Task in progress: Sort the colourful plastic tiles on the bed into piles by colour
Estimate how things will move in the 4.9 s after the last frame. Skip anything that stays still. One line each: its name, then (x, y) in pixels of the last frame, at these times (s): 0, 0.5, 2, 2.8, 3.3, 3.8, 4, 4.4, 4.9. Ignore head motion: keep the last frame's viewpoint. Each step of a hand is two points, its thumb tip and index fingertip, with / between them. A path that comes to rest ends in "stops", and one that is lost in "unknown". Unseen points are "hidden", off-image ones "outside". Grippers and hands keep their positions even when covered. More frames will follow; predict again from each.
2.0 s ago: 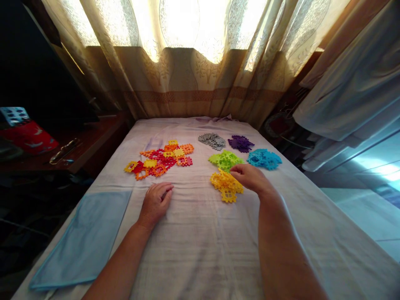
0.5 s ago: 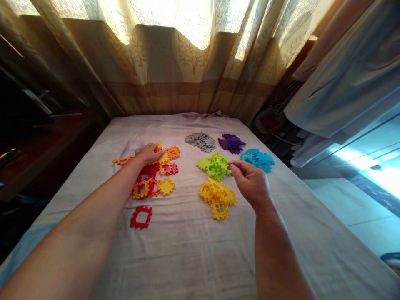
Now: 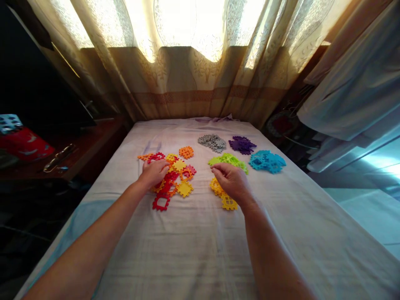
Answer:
heap of mostly red and orange tiles: (169, 173) (160, 174) stops
solid yellow square tile: (184, 188) (184, 188) (184, 188) (184, 189) (217, 190) stops
yellow frame tile: (160, 182) (160, 182) (160, 182) (160, 182) (160, 182) (157, 185) (157, 184) (167, 185) (183, 185)
left hand: (166, 167)/(169, 166) (157, 190)/(159, 181) (155, 187)/(158, 179) (155, 187)/(158, 179) (155, 187)/(157, 179) (160, 189)/(158, 184) (160, 190)/(158, 188) (164, 191)/(165, 187) (173, 198)/(175, 188)
right hand: (214, 169)/(209, 170) (179, 171)/(182, 164) (234, 179)/(235, 181) (188, 193)/(191, 193) (223, 187)/(219, 188) (220, 180)/(220, 182) (222, 178)/(221, 181) (210, 180)/(209, 183) (191, 188)/(189, 190)

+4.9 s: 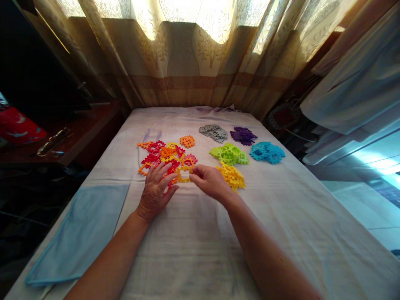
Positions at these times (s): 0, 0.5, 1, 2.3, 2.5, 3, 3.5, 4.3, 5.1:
yellow frame tile: (184, 173) (231, 168) hidden hidden hidden hidden hidden hidden hidden
yellow openwork tile: hidden hidden (168, 152) (201, 160) (227, 161) (229, 168) hidden hidden hidden
small yellow tile: hidden hidden hidden hidden hidden (181, 158) (181, 160) (178, 159) (211, 151)
left hand: (175, 184)/(177, 175) (168, 179)/(170, 168) (158, 173)/(158, 164) (148, 170)/(147, 162) stops
right hand: (193, 175)/(191, 177) (241, 168)/(233, 168) (234, 164)/(229, 164) (201, 164)/(205, 159) (229, 165)/(233, 162) (232, 169)/(233, 164) (182, 165)/(182, 160) (179, 160)/(178, 159) (214, 159)/(212, 160)

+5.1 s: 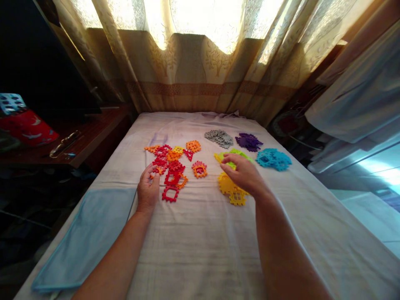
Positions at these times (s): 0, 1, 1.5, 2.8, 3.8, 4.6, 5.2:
pile of yellow tiles: (232, 189) (232, 189) (232, 189) (232, 189) (247, 194) (285, 190) (288, 186)
small yellow tile: (219, 157) (233, 171) hidden hidden hidden hidden hidden
yellow perforated tile: (177, 150) (177, 150) (177, 151) (236, 172) hidden hidden hidden
right hand: (222, 165)/(219, 166) (234, 166)/(232, 167) (181, 149)/(178, 146) (241, 165)/(238, 165) (223, 187)/(226, 181) (261, 182)/(267, 178) (266, 177)/(269, 173)

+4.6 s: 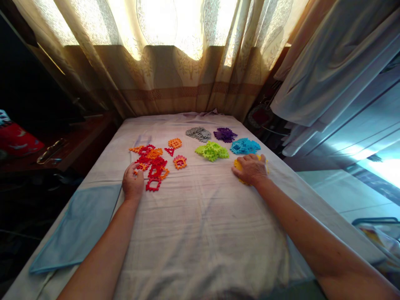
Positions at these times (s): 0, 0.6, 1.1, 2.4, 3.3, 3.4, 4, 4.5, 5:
pile of lime green tiles: (212, 151) (212, 151) (212, 151) (204, 148) (183, 141) (178, 140) (169, 133) stops
orange lattice tile: (175, 143) (175, 143) (175, 143) (176, 143) hidden hidden hidden (165, 154) (163, 157)
left hand: (139, 170)/(139, 164) (139, 170)/(139, 163) (140, 170)/(139, 164) (179, 146)/(179, 142) (171, 156)/(170, 154) (170, 157)/(170, 154) (169, 158)/(170, 154) (169, 157)/(169, 154) (157, 170)/(156, 163)
right hand: (233, 166)/(239, 163) (236, 161)/(240, 158) (189, 175)/(187, 169) (204, 158)/(208, 143) (184, 152)/(185, 138) (180, 150)/(181, 136) (170, 141)/(171, 128) (180, 153)/(177, 152) (188, 166)/(183, 163)

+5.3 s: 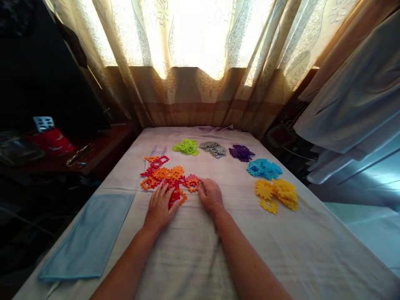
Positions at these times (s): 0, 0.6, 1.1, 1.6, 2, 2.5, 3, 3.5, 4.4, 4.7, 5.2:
orange frame tile: (193, 185) (195, 183) (195, 181) (200, 178) (212, 177) (212, 177) (212, 177) (212, 177) (215, 171) (214, 167) (218, 168)
orange frame tile: (181, 197) (181, 197) (181, 197) (181, 197) (181, 197) (182, 197) (210, 177) (213, 177) (216, 169) stops
left hand: (177, 200)/(174, 187) (176, 201)/(172, 185) (177, 203)/(173, 191) (177, 203)/(173, 191) (178, 203)/(173, 191) (180, 203)/(175, 190) (177, 203)/(174, 188) (176, 202)/(173, 187) (165, 191)/(165, 181) (162, 190)/(163, 180) (161, 189)/(163, 180)
right hand: (199, 187)/(196, 180) (193, 191)/(195, 180) (195, 187)/(197, 178) (201, 183)/(203, 176) (213, 181)/(215, 175) (183, 194)/(184, 198) (213, 176)/(213, 179) (221, 176)/(220, 176) (216, 175)/(215, 169) (212, 170)/(213, 164) (177, 178)/(180, 171)

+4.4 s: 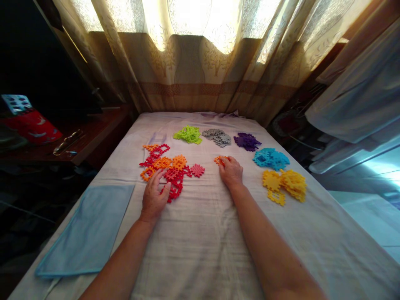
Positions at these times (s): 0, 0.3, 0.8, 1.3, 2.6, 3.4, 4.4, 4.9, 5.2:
heap of mostly red and orange tiles: (163, 168) (163, 168) (163, 168) (163, 168) (170, 170) (175, 172) stops
orange lattice tile: (179, 162) (179, 162) (179, 162) (181, 162) (180, 161) (189, 163) stops
left hand: (168, 183)/(166, 172) (164, 182)/(164, 171) (163, 181)/(164, 171) (165, 173)/(165, 164) (148, 149)/(149, 145) (145, 155)/(148, 153) stops
right hand: (221, 165)/(219, 159) (217, 161)/(217, 154) (179, 169)/(182, 161) (189, 161)/(187, 159) (196, 158)/(194, 156) (190, 168)/(189, 158) (221, 153)/(226, 148) (209, 154)/(208, 151) (187, 165)/(188, 160)

